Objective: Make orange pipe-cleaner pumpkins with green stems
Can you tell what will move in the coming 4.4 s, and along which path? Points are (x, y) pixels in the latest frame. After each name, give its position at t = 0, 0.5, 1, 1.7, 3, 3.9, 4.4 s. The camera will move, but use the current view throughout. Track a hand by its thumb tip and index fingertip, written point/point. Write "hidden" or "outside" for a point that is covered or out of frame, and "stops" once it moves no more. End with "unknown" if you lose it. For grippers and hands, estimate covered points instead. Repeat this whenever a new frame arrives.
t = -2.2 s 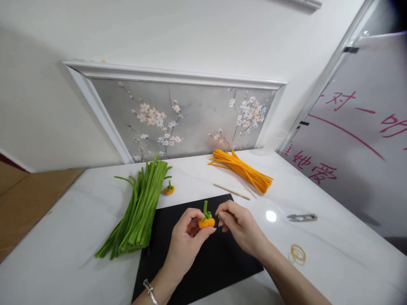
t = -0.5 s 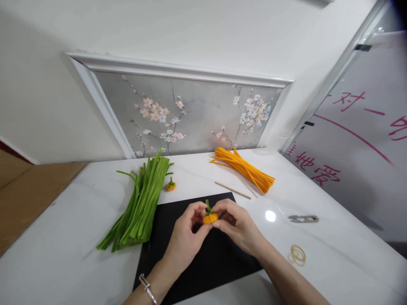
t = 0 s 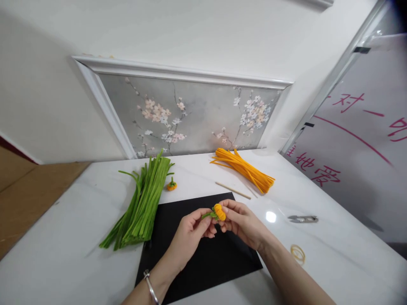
orange pipe-cleaner pumpkin with green stem: (219, 213) (219, 220) (212, 213) (211, 220) (214, 217) (216, 215) (213, 213)
left hand: (215, 217)/(219, 218) (221, 228)/(218, 208) (214, 217)/(215, 212) (211, 211)/(214, 213) (214, 215)/(216, 214) (222, 226)/(219, 209) (217, 220)/(215, 208)
right hand: (222, 207)/(219, 210) (218, 214)/(219, 215) (220, 213)/(216, 218) (220, 217)/(215, 224) (223, 217)/(218, 223) (228, 212)/(223, 218) (227, 212)/(221, 215)

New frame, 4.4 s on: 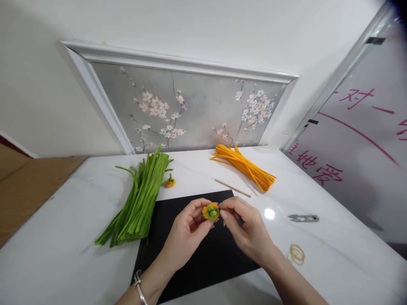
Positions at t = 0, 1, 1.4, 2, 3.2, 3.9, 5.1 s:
orange pipe-cleaner pumpkin with green stem: (211, 212) (211, 215) (210, 214) (209, 215) (208, 222) (208, 224) (220, 225)
left hand: (214, 219)/(213, 206) (212, 218)/(214, 213) (215, 222)/(214, 208) (213, 222)/(213, 204) (212, 224)/(211, 216) (213, 230)/(211, 212) (216, 218)/(217, 230)
right hand: (225, 212)/(220, 214) (222, 207)/(219, 212) (224, 213)/(216, 219) (224, 213)/(218, 221) (214, 226)/(213, 226) (219, 231)/(214, 212) (224, 217)/(223, 219)

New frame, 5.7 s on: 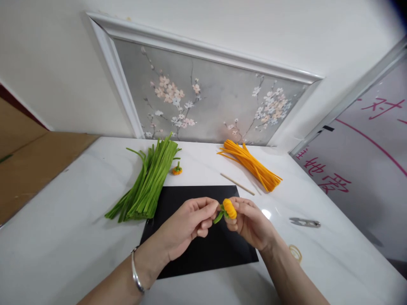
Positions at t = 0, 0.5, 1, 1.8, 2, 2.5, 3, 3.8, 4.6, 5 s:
orange pipe-cleaner pumpkin with green stem: (229, 209) (223, 209) (217, 196) (221, 207) (220, 210) (216, 210) (219, 213) (216, 206) (216, 206) (219, 200)
left hand: (221, 203)/(220, 216) (223, 216)/(221, 230) (219, 204)/(219, 213) (221, 215)/(223, 199) (218, 214)/(221, 203) (219, 213)/(221, 211) (221, 220)/(222, 213) (214, 212)/(216, 192) (208, 206)/(220, 198) (210, 209)/(216, 191)
right hand: (232, 203)/(231, 210) (227, 204)/(227, 208) (236, 188)/(227, 192) (226, 212)/(226, 206) (226, 216)/(225, 207) (230, 218)/(218, 212) (233, 218)/(224, 213) (231, 206)/(231, 192) (229, 197)/(224, 197) (224, 195)/(223, 196)

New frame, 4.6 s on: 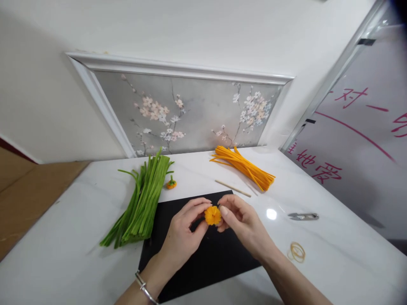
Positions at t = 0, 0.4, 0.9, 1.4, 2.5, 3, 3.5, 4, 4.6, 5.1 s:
orange pipe-cleaner pumpkin with green stem: (213, 216) (215, 210) (202, 185) (179, 183) (181, 188) (179, 185) stops
left hand: (205, 218)/(215, 208) (207, 220)/(211, 201) (199, 213)/(200, 199) (207, 222)/(216, 220) (208, 222)/(218, 222) (209, 222)/(218, 221) (209, 218)/(215, 215) (205, 227)/(205, 232) (205, 233)/(205, 240) (221, 195)/(222, 197)
right hand: (221, 206)/(218, 206) (217, 204)/(217, 205) (205, 186)/(205, 184) (186, 183)/(180, 183) (181, 186)/(181, 187) (182, 182)/(182, 179) (233, 191)/(230, 192) (241, 218)/(236, 220) unknown

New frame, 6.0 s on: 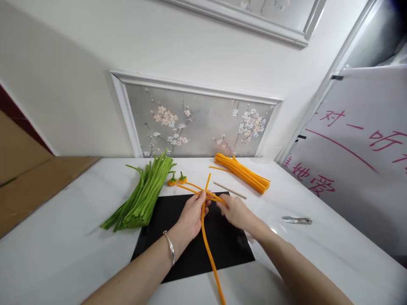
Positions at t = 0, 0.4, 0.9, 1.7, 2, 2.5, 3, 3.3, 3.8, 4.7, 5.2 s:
bundle of orange pipe cleaners: (242, 172) (242, 172) (242, 172) (227, 172) (217, 181) stops
thin wooden stick: (230, 190) (230, 190) (230, 190) (230, 190) (230, 190) (219, 198) (211, 216) (203, 214) stops
single orange pipe cleaner: (205, 237) (203, 241) (186, 263) (178, 250) (179, 254) (186, 253) (195, 256) (197, 254) (214, 251) (200, 217) (202, 221)
single orange pipe cleaner: (215, 198) (210, 212) (184, 256) (184, 248) (185, 251) (193, 250) (197, 253) (198, 250) (185, 256) (173, 272) (169, 279)
single orange pipe cleaner: (218, 197) (214, 204) (211, 191) (225, 175) (215, 184) hidden hidden hidden hidden hidden hidden
left hand: (207, 190)/(210, 192) (199, 194)/(202, 196) (183, 206)/(182, 215) (187, 210)/(184, 222) (187, 209)/(185, 222) (196, 214)/(198, 220) (203, 220)/(205, 215) (201, 222)/(206, 223) (187, 207)/(190, 215) (200, 217)/(202, 225) (201, 219)/(203, 235)
right hand: (219, 202)/(219, 210) (213, 204)/(213, 214) (217, 191)/(213, 201) (231, 180)/(234, 174) (219, 188)/(225, 179) (219, 194)/(219, 194) (207, 205)/(203, 207) (196, 204)/(198, 215) (202, 204)/(196, 208) (203, 219)/(197, 213) (208, 219)/(200, 223)

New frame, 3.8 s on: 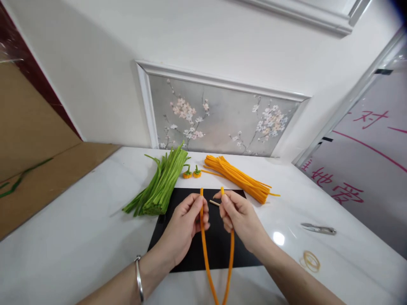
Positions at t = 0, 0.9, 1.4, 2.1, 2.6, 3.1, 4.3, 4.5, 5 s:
single orange pipe cleaner: (232, 244) (217, 208) (219, 213) (276, 235) (282, 239) (309, 269) (268, 215) (269, 218) (281, 229)
single orange pipe cleaner: (204, 244) (192, 258) (188, 264) (192, 254) (187, 258) (187, 261) (183, 258) (173, 260) (169, 264)
left hand: (206, 197)/(208, 205) (219, 208)/(220, 217) (219, 211)/(220, 227) (219, 215)/(220, 228) (221, 221)/(223, 229) (217, 221)/(220, 231) (220, 220)/(214, 229) (217, 222)/(215, 234) (217, 221)/(218, 231)
right hand: (221, 196)/(213, 199) (221, 211)/(214, 205) (226, 211)/(217, 214) (231, 210)/(217, 209) (228, 222)/(214, 217) (228, 219)/(213, 213) (225, 217)/(222, 222) (225, 217)/(222, 223) (225, 216)/(218, 211)

